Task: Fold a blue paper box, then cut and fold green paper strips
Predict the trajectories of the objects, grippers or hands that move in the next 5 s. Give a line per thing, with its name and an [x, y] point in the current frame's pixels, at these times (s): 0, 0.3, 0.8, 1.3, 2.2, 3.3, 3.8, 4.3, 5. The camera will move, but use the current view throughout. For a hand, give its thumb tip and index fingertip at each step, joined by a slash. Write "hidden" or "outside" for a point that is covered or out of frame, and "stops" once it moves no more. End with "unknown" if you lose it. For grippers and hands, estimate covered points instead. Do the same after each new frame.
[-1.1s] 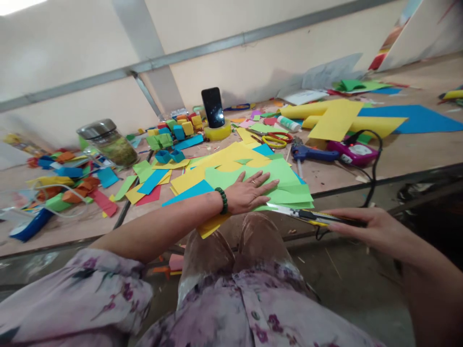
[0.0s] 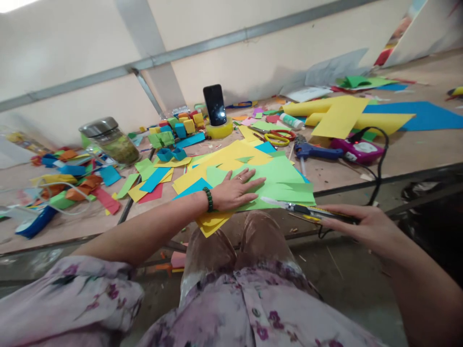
yellow utility knife: [313, 212] [308, 212] [310, 213] [311, 215] [308, 220] [322, 229] [326, 221] [353, 192] [332, 208]
left hand: [259, 198]/[264, 182] [258, 206]/[252, 202] [261, 203]/[255, 203] [262, 203]/[256, 202] [261, 202]/[255, 202] [247, 213]/[242, 209] [255, 203]/[249, 205] [254, 202]/[250, 205] [255, 206]/[249, 207]
right hand: [320, 221]/[313, 209] [317, 222]/[309, 209] [321, 223]/[312, 212] [319, 226]/[312, 215] [319, 230]/[309, 219] [335, 242]/[326, 229] [341, 236]/[336, 223] [362, 211]/[367, 196] [345, 219]/[337, 210]

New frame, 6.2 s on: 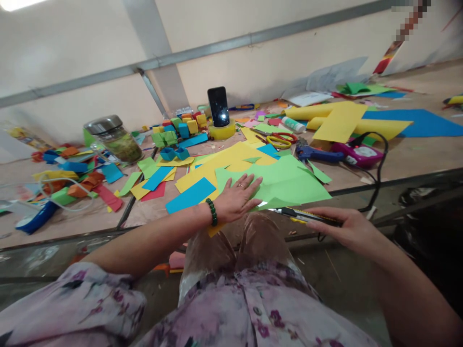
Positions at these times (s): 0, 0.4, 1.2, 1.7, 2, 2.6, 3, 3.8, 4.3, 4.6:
yellow utility knife: [300, 214] [302, 213] [300, 217] [302, 216] [306, 216] [304, 216] [301, 217] [298, 222] [292, 220] [296, 220]
left hand: [262, 201]/[262, 179] [265, 209]/[254, 195] [255, 192]/[253, 176] [281, 204]/[278, 174] unknown
right hand: [306, 223]/[299, 214] [311, 221]/[305, 213] [306, 224]/[300, 215] [308, 224]/[300, 215] [313, 225]/[305, 215] [310, 225]/[305, 216] [306, 225]/[299, 215] [306, 232]/[298, 219] [302, 231]/[291, 219] [303, 228]/[293, 216]

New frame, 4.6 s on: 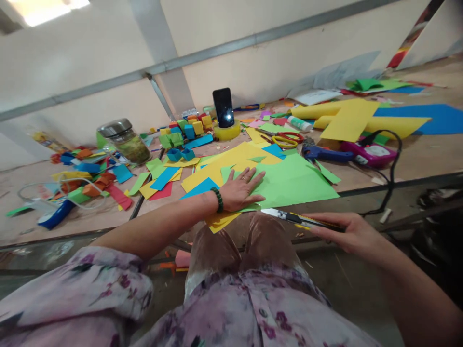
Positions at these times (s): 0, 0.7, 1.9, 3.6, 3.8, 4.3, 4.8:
large green paper sheet: [286, 182] [283, 183] [281, 183] [264, 187] [264, 136] [200, 183] [201, 186]
yellow utility knife: [302, 221] [300, 219] [273, 217] [322, 167] stops
left hand: [266, 197]/[265, 172] [254, 192]/[257, 174] [252, 189]/[256, 173] [191, 293]/[197, 269] [203, 272]/[208, 254] [59, 151]/[126, 149] [166, 145]/[171, 146]
right hand: [309, 228]/[299, 216] [306, 225]/[296, 216] [281, 224]/[271, 217] [291, 203]/[278, 198] [312, 155]/[305, 152] [215, 155]/[225, 164] [191, 147]/[197, 148]

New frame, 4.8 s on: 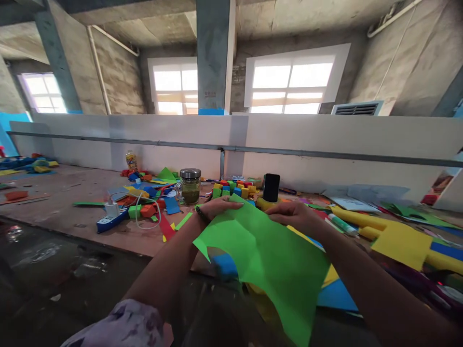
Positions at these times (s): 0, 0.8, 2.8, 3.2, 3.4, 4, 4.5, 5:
large green paper sheet: [264, 255] [244, 217] [248, 211] [252, 213] [254, 216] [251, 215] [255, 219] [254, 218]
red and yellow scissors: [329, 234] [329, 234] hidden [294, 255] [295, 258] [293, 261] stops
left hand: [243, 207]/[244, 208] [244, 218]/[246, 216] [247, 208]/[247, 204] [251, 213]/[251, 208] [253, 216]/[252, 210] [254, 213]/[253, 210] [255, 216]/[255, 213] [257, 216]/[256, 213]
right hand: [269, 219]/[265, 218] [275, 210]/[277, 219] unknown

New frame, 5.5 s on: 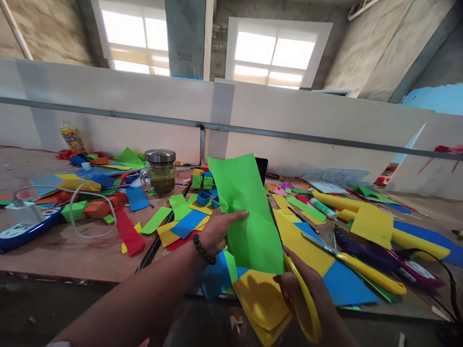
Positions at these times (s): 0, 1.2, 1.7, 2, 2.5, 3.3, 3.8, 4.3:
large green paper sheet: [247, 214] [258, 230] [259, 232] [258, 232] [259, 233] [259, 233] [259, 234] [240, 207]
red and yellow scissors: [288, 262] [295, 254] [295, 254] [294, 254] [294, 254] [294, 256] [294, 257] [309, 252]
left hand: [252, 213]/[248, 206] [260, 227]/[256, 218] [261, 227]/[258, 219] [259, 226]/[255, 218] [261, 227]/[258, 219] [262, 227]/[258, 220] [262, 228]/[259, 220] [242, 206]/[241, 201]
right hand: [282, 268]/[270, 243] [291, 254]/[271, 232] [287, 254]/[273, 233] [290, 262]/[273, 235] [289, 262]/[274, 235] [287, 261]/[276, 239] [286, 257]/[273, 243] [324, 260]/[286, 230]

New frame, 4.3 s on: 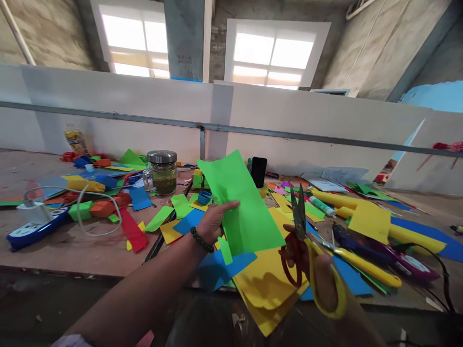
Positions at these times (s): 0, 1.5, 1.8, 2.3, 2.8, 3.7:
large green paper sheet: [240, 205] [243, 205] [249, 213] [249, 209] [262, 207] [278, 268]
red and yellow scissors: [305, 246] [301, 238] hidden hidden hidden hidden
left hand: [242, 204]/[240, 199] [237, 203]/[233, 196] [244, 210]/[240, 200] [243, 210]/[242, 199] [243, 205]/[246, 200] [232, 201]/[229, 205]
right hand: [319, 252]/[284, 226] [295, 216]/[290, 210] [285, 218]/[280, 207] [281, 223]/[276, 213] [299, 223]/[292, 225] unknown

